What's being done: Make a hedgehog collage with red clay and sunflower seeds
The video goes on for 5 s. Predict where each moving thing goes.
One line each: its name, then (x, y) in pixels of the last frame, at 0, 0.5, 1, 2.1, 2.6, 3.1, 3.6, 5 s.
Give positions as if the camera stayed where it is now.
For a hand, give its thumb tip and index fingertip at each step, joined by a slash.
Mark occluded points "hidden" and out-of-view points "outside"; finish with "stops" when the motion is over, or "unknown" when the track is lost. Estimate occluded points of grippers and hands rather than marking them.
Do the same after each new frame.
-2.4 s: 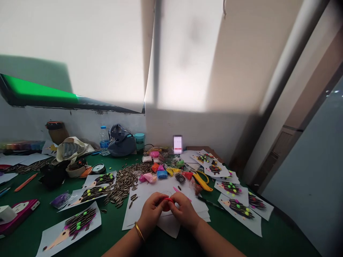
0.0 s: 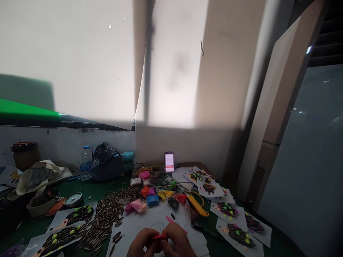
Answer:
flattened piece of red clay: (159, 241) (160, 239) (161, 238) (162, 236) (161, 238) (161, 238) (162, 237) (157, 248)

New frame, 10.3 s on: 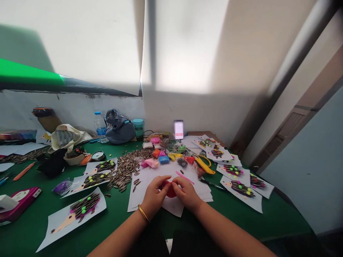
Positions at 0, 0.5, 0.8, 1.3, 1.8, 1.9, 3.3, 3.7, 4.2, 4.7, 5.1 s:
flattened piece of red clay: (171, 191) (170, 190) (171, 189) (171, 186) (169, 184) (169, 183) (170, 181) (171, 180) (171, 181) (170, 185) (170, 189)
left hand: (169, 185)/(173, 180) (169, 184)/(172, 182) (170, 185)/(173, 180) (167, 182)/(168, 180) (171, 186)/(168, 179) (171, 185)/(167, 176) (171, 183)/(169, 179) (170, 182)/(168, 180) (168, 182)/(167, 174) (168, 181)/(168, 179) (169, 184)/(170, 182)

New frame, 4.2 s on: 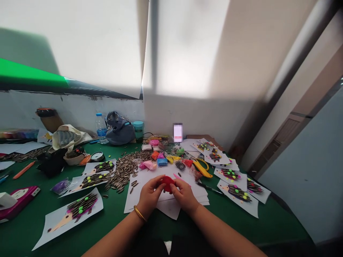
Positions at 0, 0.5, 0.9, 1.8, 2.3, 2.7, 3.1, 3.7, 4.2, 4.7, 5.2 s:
flattened piece of red clay: (168, 183) (167, 187) (167, 191) (166, 190) (165, 188) (166, 189) (166, 191) (167, 190) stops
left hand: (165, 184)/(164, 176) (165, 183)/(165, 181) (166, 186)/(167, 184) (167, 184)/(166, 185) (165, 182)/(165, 179) stops
right hand: (171, 185)/(167, 188) (169, 188)/(165, 189) (168, 188)/(167, 194) (169, 188)/(167, 187) (170, 187)/(168, 179) stops

